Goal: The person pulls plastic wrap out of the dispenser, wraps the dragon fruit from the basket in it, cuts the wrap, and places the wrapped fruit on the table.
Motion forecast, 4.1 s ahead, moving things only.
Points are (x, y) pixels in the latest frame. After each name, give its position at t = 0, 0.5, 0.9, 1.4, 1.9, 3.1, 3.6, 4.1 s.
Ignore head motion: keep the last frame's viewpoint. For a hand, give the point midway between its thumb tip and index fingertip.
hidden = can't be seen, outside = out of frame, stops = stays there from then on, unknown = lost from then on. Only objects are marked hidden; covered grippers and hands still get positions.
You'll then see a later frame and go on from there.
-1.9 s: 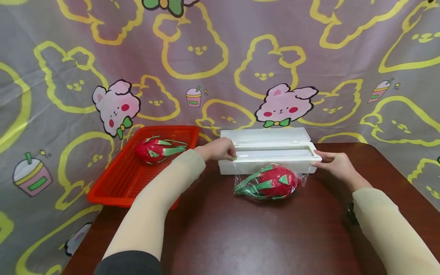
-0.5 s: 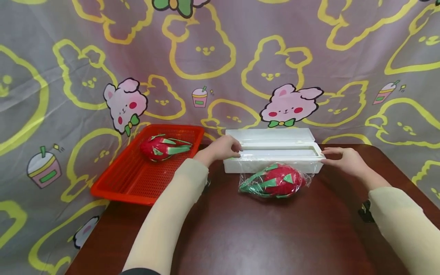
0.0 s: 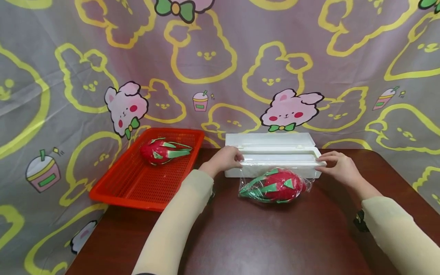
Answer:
clear plastic wrap sheet: (276, 180) (277, 181) (277, 182) (277, 184) (277, 185) (276, 185) (276, 188) (277, 189)
left hand: (243, 165) (242, 166) (246, 166) (258, 173) (266, 180) (267, 178) (275, 179) (279, 177)
right hand: (317, 166) (318, 167) (317, 166) (312, 166) (303, 172) (294, 175) (291, 177) (307, 180)

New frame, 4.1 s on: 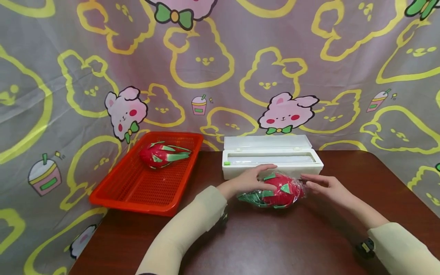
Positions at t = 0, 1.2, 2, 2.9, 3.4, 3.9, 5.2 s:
left hand: (277, 178) (273, 182) (250, 193) (245, 196) (245, 196) (255, 190) (243, 192)
right hand: (304, 181) (297, 192) (299, 194) (279, 185) stops

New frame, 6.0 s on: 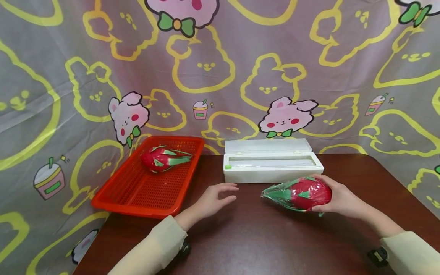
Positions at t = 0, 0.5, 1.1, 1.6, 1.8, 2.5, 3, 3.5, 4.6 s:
red dragon fruit with green tips: (302, 195) (339, 194) (364, 194) (379, 195) stops
clear plastic wrap sheet: (302, 195) (339, 194) (364, 194) (380, 195) (380, 194) stops
left hand: (238, 195) (243, 192) (257, 188) (260, 187) (258, 186) (247, 173) (243, 166) stops
right hand: (312, 193) (351, 195) (377, 195) (394, 193) (394, 191) (370, 176) (328, 164) (307, 162) (300, 163)

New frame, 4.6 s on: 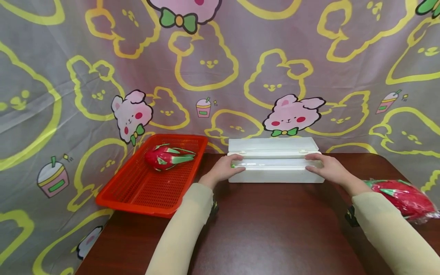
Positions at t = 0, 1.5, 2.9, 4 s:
left hand: (244, 164) (242, 158) (242, 159) (243, 154)
right hand: (305, 163) (312, 161) (310, 157) (311, 151)

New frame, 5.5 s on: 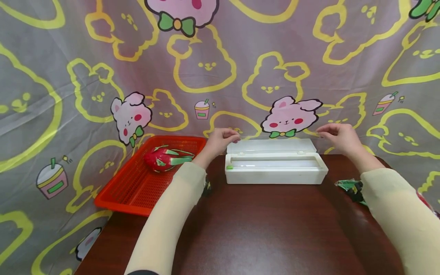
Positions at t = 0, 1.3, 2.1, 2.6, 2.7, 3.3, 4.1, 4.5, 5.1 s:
clear plastic wrap sheet: (278, 149) (281, 136) (283, 127) (285, 121) (285, 120) (286, 113) (288, 104) (290, 100) (293, 105)
left hand: (240, 137) (239, 112) (239, 92) (238, 80) (238, 78) (236, 65) (235, 47) (235, 40) (234, 52)
right hand: (319, 133) (330, 111) (336, 91) (343, 78) (345, 76) (352, 60) (364, 41) (370, 33) (382, 44)

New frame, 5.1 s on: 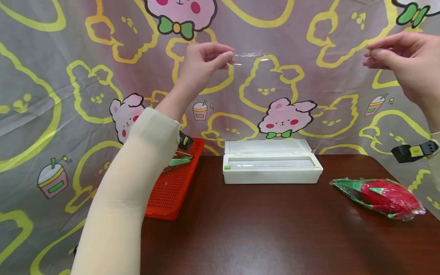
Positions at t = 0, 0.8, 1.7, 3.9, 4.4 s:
clear plastic wrap sheet: (289, 105) (288, 143) (283, 199) (282, 227) (282, 228)
left hand: (233, 55) (236, 130) (242, 208) (239, 274) (239, 237)
right hand: (370, 49) (356, 121) (339, 203) (349, 268) (330, 231)

